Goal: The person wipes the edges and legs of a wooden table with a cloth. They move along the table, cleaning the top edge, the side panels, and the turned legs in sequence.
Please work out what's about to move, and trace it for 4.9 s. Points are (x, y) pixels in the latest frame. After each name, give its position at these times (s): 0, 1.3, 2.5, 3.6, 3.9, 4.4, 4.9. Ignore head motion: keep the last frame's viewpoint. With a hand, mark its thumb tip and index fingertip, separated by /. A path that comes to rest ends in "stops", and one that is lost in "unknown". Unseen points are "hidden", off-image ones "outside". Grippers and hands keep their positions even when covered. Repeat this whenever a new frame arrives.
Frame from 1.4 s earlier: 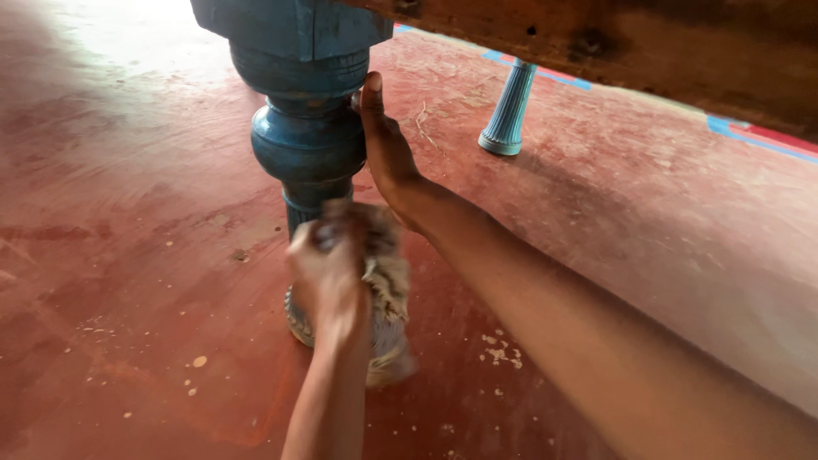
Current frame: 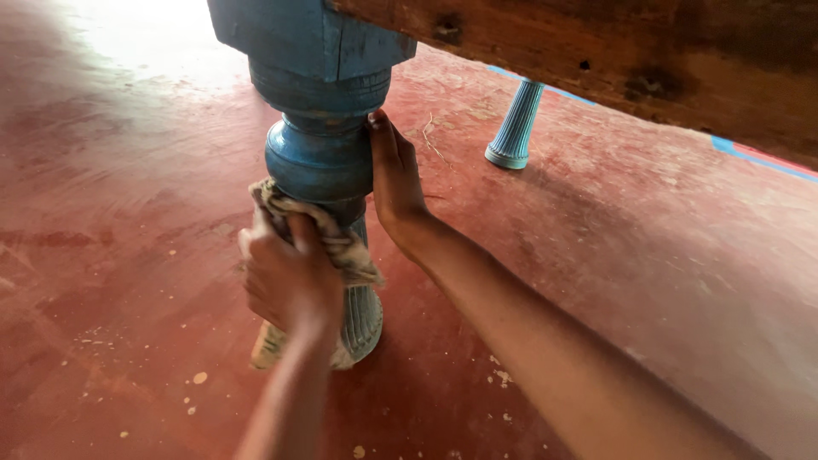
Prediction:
dirty beige cloth rag: (326, 243) (298, 226) (296, 295) (291, 223) (282, 249) (273, 223) (174, 311)
left hand: (294, 214)/(287, 232) (271, 185)/(266, 199) (216, 268)/(225, 251) (291, 239)/(279, 200) (288, 252)/(285, 218) (272, 227)/(279, 225) (125, 342)/(170, 300)
right hand: (380, 112)/(353, 111) (380, 105)/(355, 104) (370, 280)/(376, 280) (316, 240)/(366, 188) (305, 253)/(353, 204) (293, 246)/(356, 198) (199, 319)/(163, 248)

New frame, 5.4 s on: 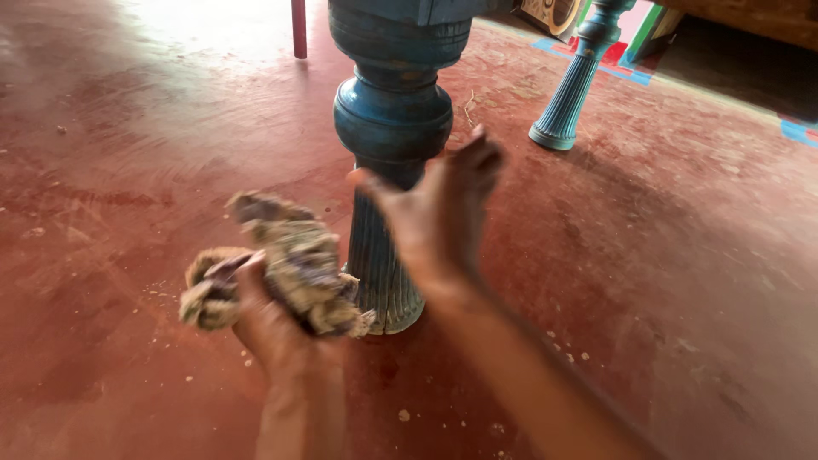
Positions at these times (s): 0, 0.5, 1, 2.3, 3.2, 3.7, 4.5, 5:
dirty beige cloth rag: (284, 266) (311, 240) (377, 219) (399, 280) (396, 281) (389, 207) (367, 241) (373, 298)
left hand: (254, 249)/(266, 234) (319, 210)/(296, 193) (377, 192)/(348, 177) (353, 245)/(353, 245) (359, 239)/(352, 241) (348, 146)/(362, 150) (337, 171)/(354, 176) (347, 244)/(340, 241)
right hand: (373, 168)/(387, 155) (338, 172)/(325, 143) (402, 105)/(374, 79) (407, 100)/(380, 75) (404, 93)/(383, 79) (394, 109)/(379, 84) (394, 112)/(376, 91) (392, 103)/(373, 88)

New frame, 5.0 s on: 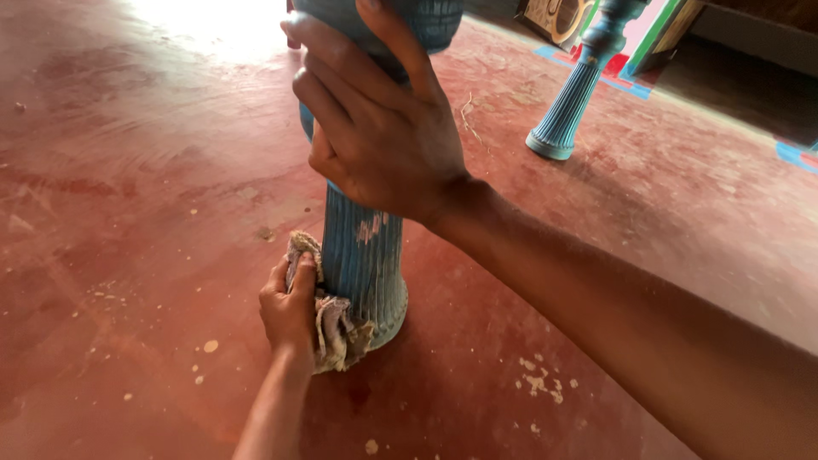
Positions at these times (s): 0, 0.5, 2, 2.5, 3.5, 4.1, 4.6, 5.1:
dirty beige cloth rag: (330, 313) (296, 306) (442, 209) (440, 219) (441, 193) (427, 284) (434, 210) (438, 261)
left hand: (307, 252)/(302, 248) (231, 296)/(258, 284) (407, 200)/(378, 155) (401, 219)/(383, 173) (386, 330)/(348, 278) (369, 335)/(345, 281) (378, 349)/(357, 287) (390, 332)/(339, 282)
right hand: (348, 108)/(328, 89) (348, 380)/(345, 296) (456, 214)/(456, 195) (469, 210)/(455, 201) (456, 213)/(459, 196) (414, 280)/(467, 279) (435, 215)/(463, 192) (443, 204)/(422, 204)

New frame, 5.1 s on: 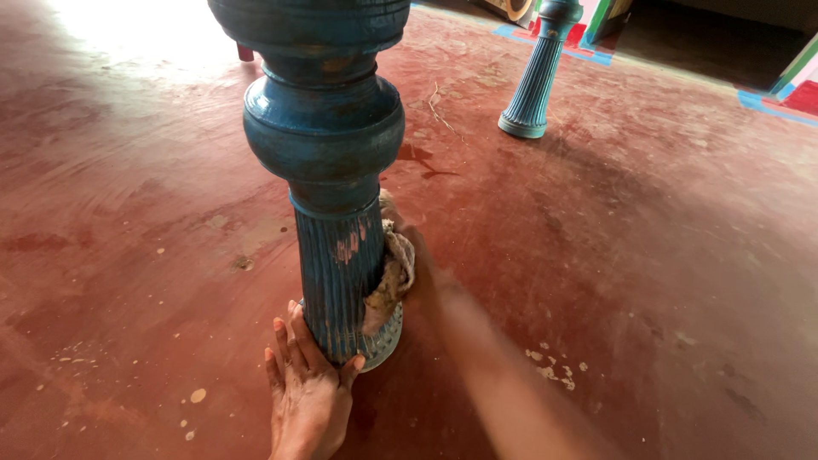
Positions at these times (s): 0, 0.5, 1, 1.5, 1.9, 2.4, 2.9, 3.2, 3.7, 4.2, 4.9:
dirty beige cloth rag: (392, 266) (369, 216) (372, 293) (335, 237) (332, 273) (323, 222) (349, 315) (328, 218) (348, 328) (331, 200) (331, 212)
left hand: (358, 352)/(290, 308) (357, 352)/(288, 304) (344, 362)/(307, 307) (355, 373)/(316, 315) (335, 364)/(298, 311) (338, 366)/(304, 311) (328, 360)/(301, 310) (329, 360)/(295, 317) (297, 386)/(283, 317) (208, 242)/(214, 198) (330, 112)/outside
right hand: (386, 201)/(364, 205) (395, 144)/(381, 132) (405, 262)/(405, 248) (281, 265)/(378, 190) (287, 313)/(378, 239) (273, 249)/(376, 176) (320, 349)/(389, 281) (291, 260)/(387, 187) (323, 356)/(386, 287) (322, 227)/(365, 167) (333, 198)/(379, 151)

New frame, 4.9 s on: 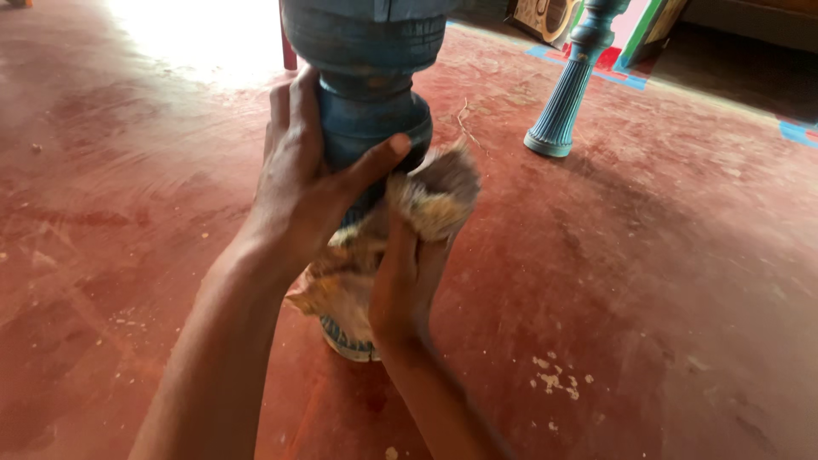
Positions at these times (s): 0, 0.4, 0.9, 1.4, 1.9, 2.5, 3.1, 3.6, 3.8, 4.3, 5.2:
dirty beige cloth rag: (390, 224) (417, 226) (412, 179) (261, 351) (323, 68) (295, 110) (317, 117) (319, 132) (360, 147) (325, 143) (336, 156)
left hand: (403, 146)/(328, 57) (340, 121)/(323, 74) (342, 146)/(307, 100) (320, 201)/(248, 153) (342, 57)/outside (307, 73)/(318, 88) (331, 81)/(323, 87) (334, 104)/(330, 84) (419, 139)/(324, 81) (337, 93)/(348, 94) (355, 123)/(320, 97)
right hand: (394, 212)/(432, 175) (428, 92)/(408, 94) (385, 193)/(439, 123) (264, 439)/(314, 192) unknown

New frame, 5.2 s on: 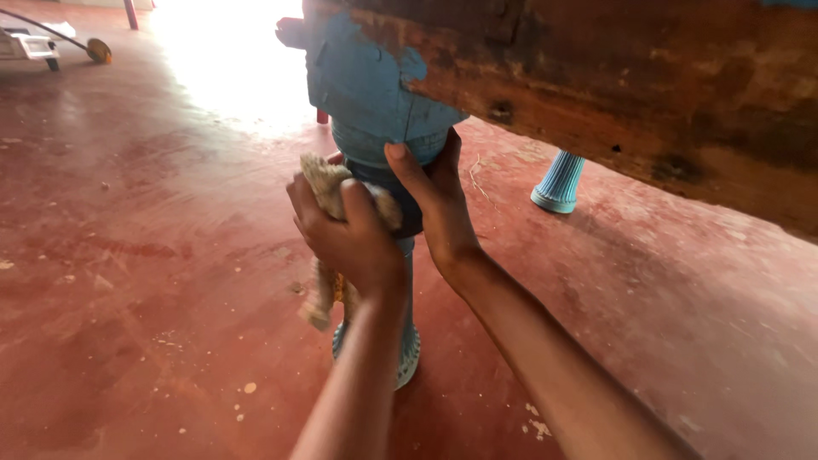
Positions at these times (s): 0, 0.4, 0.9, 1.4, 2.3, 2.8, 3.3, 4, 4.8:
dirty beige cloth rag: (343, 211) (331, 220) (360, 253) (352, 258) (360, 262) (355, 277) (329, 159) (365, 129) (336, 121)
left hand: (355, 191)/(335, 171) (314, 140)/(353, 154) (374, 219)/(309, 225) (312, 215)/(334, 210) (325, 223)/(341, 223) (313, 214)/(336, 214) (315, 100)/(271, 87) (369, 94)/(284, 95) (301, 87)/(300, 104)
right hand: (399, 150)/(427, 118) (392, 144)/(425, 111) (391, 149)/(428, 116) (396, 149)/(432, 113) (394, 148)/(430, 112) (394, 147)/(428, 110) (397, 147)/(435, 106) (401, 167)/(448, 104) (398, 146)/(437, 102)

